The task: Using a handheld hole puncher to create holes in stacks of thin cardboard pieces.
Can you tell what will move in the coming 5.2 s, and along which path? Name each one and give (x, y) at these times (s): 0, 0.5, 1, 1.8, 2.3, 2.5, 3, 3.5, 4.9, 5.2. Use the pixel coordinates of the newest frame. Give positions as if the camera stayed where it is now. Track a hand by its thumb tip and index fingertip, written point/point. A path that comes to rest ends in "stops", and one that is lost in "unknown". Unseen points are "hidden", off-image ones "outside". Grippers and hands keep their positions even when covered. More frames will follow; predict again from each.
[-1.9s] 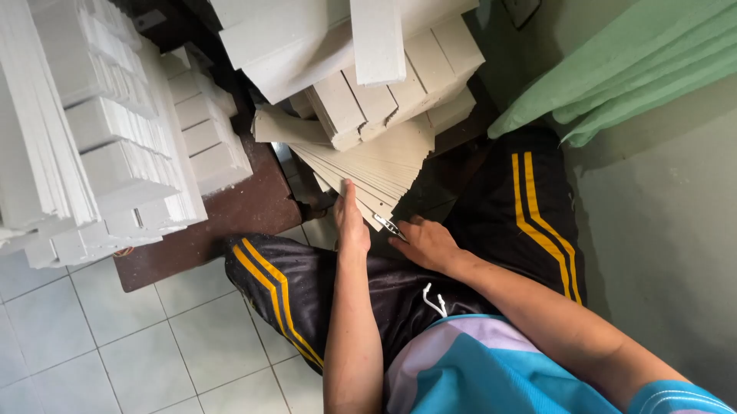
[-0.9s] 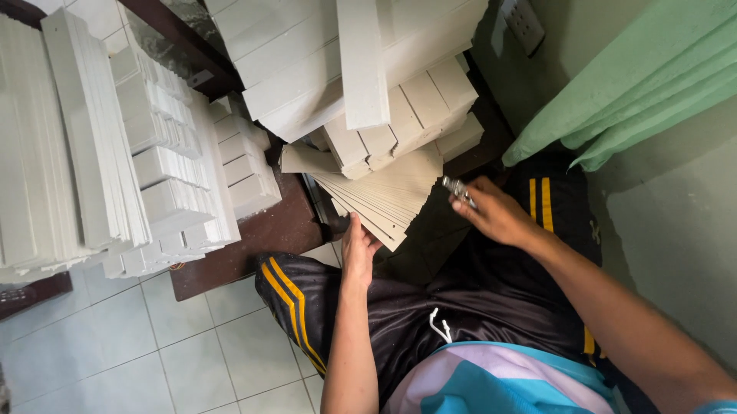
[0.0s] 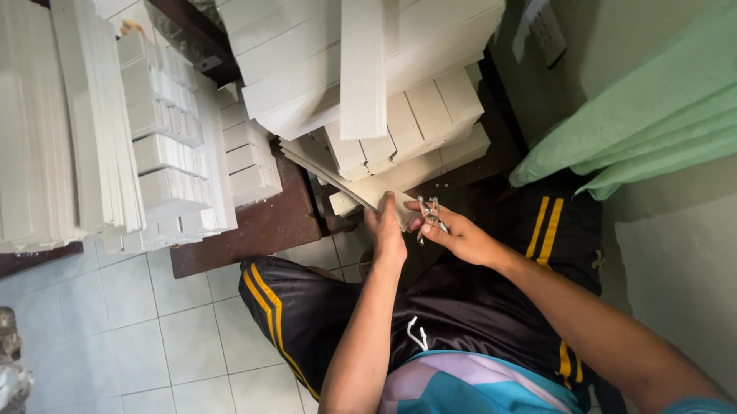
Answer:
metal handheld hole puncher: (431, 215) (437, 200) (432, 209) (430, 203) (422, 203) (420, 202) (423, 201) (428, 203) (336, 222) (337, 274)
bundle of thin cardboard strips: (346, 186) (312, 208) (283, 195) (280, 198) (284, 201) (286, 201) (275, 182) (189, 192) (281, 286) (295, 287)
left hand: (389, 202)/(377, 204) (333, 244)/(323, 234) (277, 244)/(267, 234) (276, 236)/(258, 213) (283, 226)/(270, 208) (292, 220)/(268, 205) (280, 216)/(267, 207) (239, 208)/(211, 204) (271, 295)/(276, 285) (328, 330)/(325, 323)
right hand: (419, 230)/(412, 232) (422, 210)/(417, 212) (417, 221)/(422, 224) (417, 215)/(423, 217) (410, 213)/(420, 216) (408, 213)/(417, 217) (413, 212)/(420, 214) (418, 214)/(424, 214) (313, 262)/(325, 248) (320, 264)/(322, 257)

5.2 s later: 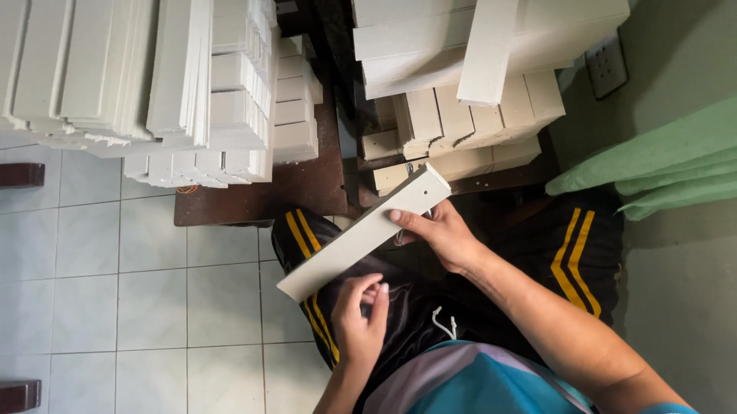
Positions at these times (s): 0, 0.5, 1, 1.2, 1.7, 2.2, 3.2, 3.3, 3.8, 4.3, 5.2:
metal handheld hole puncher: (405, 230) (408, 226) (447, 229) (451, 207) (446, 210) (445, 210) (445, 215) (446, 215) (453, 219) (449, 230) (462, 231)
bundle of thin cardboard strips: (365, 233) (371, 226) (184, 30) outside outside outside (204, 64) stops
bundle of thin cardboard strips: (489, 46) (489, 46) (489, 46) (489, 46) (489, 46) (489, 46) outside outside (408, 122) (354, 189) (396, 163)
left hand: (383, 286)/(381, 279) (366, 252)/(347, 221) (211, 51)/outside outside outside (203, 6)/outside (476, 24)/(512, 54) (505, 46)/(519, 49) (436, 207)/(437, 210) (393, 234)/(394, 240) (409, 193)/(426, 185)
right hand: (393, 217)/(390, 212) (399, 198)/(396, 199) (433, 247)/(434, 242) (435, 224)/(438, 219) (435, 228)/(441, 221) (435, 228)/(446, 222) (434, 231)/(444, 224) (437, 230)/(446, 222) (445, 235)/(446, 219) (439, 247)/(451, 242) (454, 245)/(456, 246)

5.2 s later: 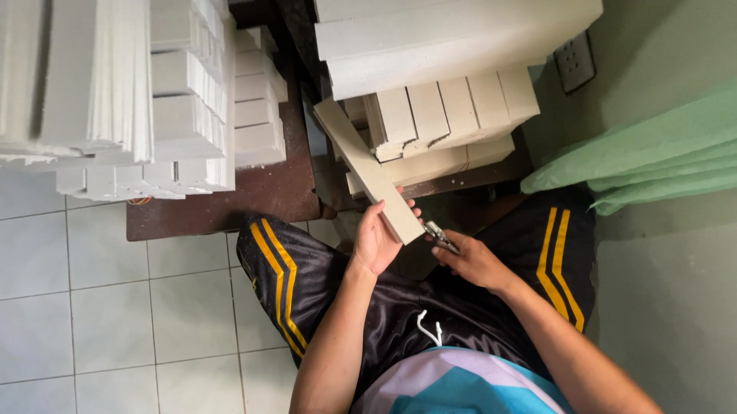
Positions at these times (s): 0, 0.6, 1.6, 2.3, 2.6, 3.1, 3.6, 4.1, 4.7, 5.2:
metal handheld hole puncher: (440, 237) (455, 241) (433, 230) (434, 228) (435, 226) (445, 228) (442, 230) (430, 227) (433, 222) (439, 229)
left hand: (384, 201)/(401, 189) (397, 202)/(405, 191) (403, 204)/(396, 196) (403, 202)/(397, 194) (408, 203)/(399, 193) (401, 187)/(398, 182) (402, 198)/(396, 193) stops
right hand: (432, 251)/(434, 252) (455, 253)/(460, 260) (436, 243)/(446, 249) (430, 245)/(434, 245) (434, 242)/(434, 237) (442, 241)/(453, 242) (440, 243)/(448, 252) (429, 240)/(436, 244) (435, 236)/(444, 229) (436, 241)/(445, 241)

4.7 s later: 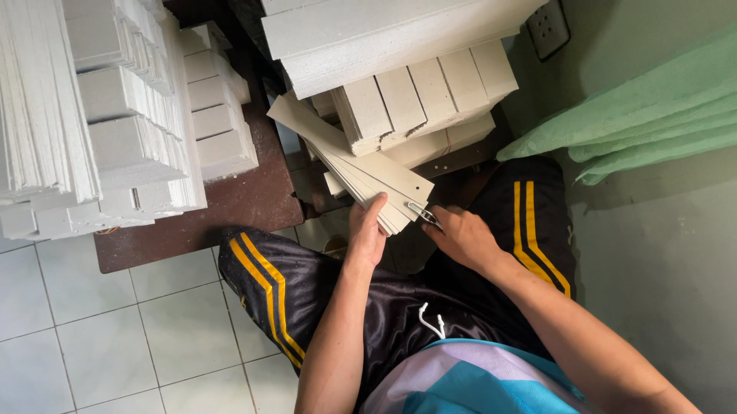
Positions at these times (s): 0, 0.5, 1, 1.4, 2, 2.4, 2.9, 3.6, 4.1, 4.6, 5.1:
metal handheld hole puncher: (423, 215) (429, 221) (430, 228) (419, 226) (415, 219) (418, 216) (430, 222) (420, 223) (419, 218) (420, 211) (420, 229)
right hand: (426, 229)/(434, 220) (427, 235)/(437, 233) (434, 242)/(442, 246) (420, 240)/(424, 246) (414, 237)/(415, 232) (420, 232)/(424, 228) (425, 232)/(432, 235) (417, 234)/(424, 241) (416, 238)/(420, 235) (425, 229)/(428, 224) (416, 240)/(424, 247)

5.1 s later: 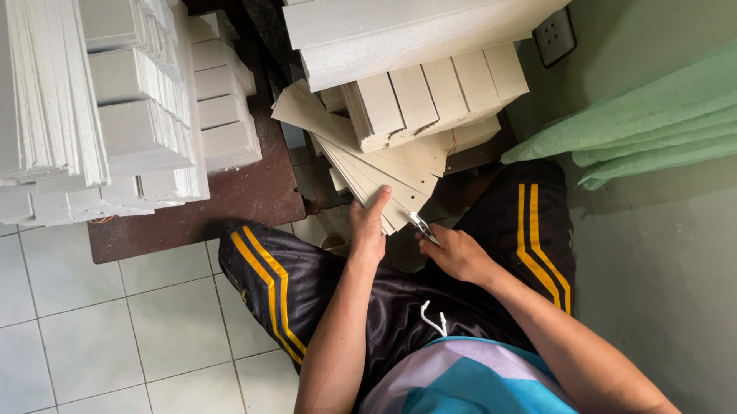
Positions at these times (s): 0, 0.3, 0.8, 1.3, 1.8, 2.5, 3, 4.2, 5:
metal handheld hole puncher: (423, 228) (413, 226) (416, 222) (421, 215) (423, 227) (411, 225) (415, 215) (408, 225) (426, 217)
left hand: (390, 193)/(376, 189) (389, 192)/(375, 188) (387, 188)/(380, 184) (389, 192)/(377, 191) (388, 188)/(376, 189) (384, 185)/(377, 185) (385, 189)/(373, 191) (382, 187)/(375, 184) (393, 176)/(380, 177)
right hand: (419, 239)/(426, 246) (412, 241)/(417, 243) (413, 241)/(413, 236) (424, 234)/(428, 231) (421, 239)/(431, 245) (402, 241)/(404, 241) (420, 230)/(430, 222) (401, 243)/(402, 238) (424, 232)/(427, 236)

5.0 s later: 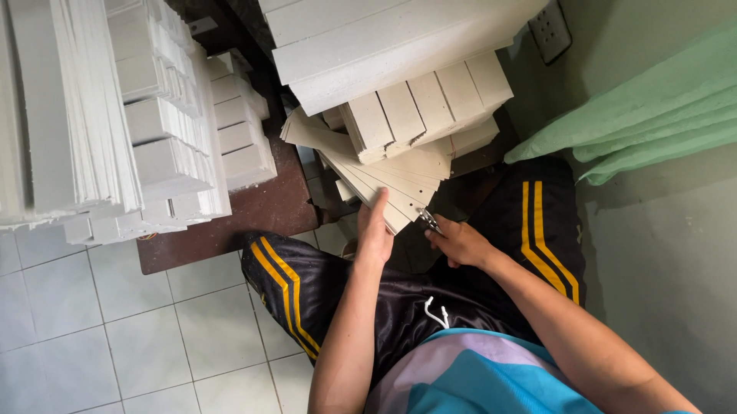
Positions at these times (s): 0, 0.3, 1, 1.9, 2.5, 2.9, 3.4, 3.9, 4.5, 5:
metal handheld hole puncher: (428, 221) (434, 227) (423, 229) (416, 219) (423, 213) (419, 225) (412, 224) (419, 216) (424, 220) (413, 222)
left hand: (391, 185)/(383, 185) (377, 188)/(382, 182) (380, 200)/(377, 194) (386, 196)/(380, 190) (387, 194)/(376, 194) (388, 195)/(375, 194) (390, 196)/(377, 194) (389, 198)/(378, 194) (378, 195)/(374, 189) (380, 197)/(375, 191)
right hand: (427, 235)/(431, 239) (435, 241)/(445, 239) (423, 241)/(433, 247) (419, 236)/(421, 233) (428, 227)/(437, 226) (420, 237)/(433, 244) (408, 241)/(411, 240) (424, 231)/(432, 219) (427, 232)/(437, 235) (413, 236)/(422, 238)

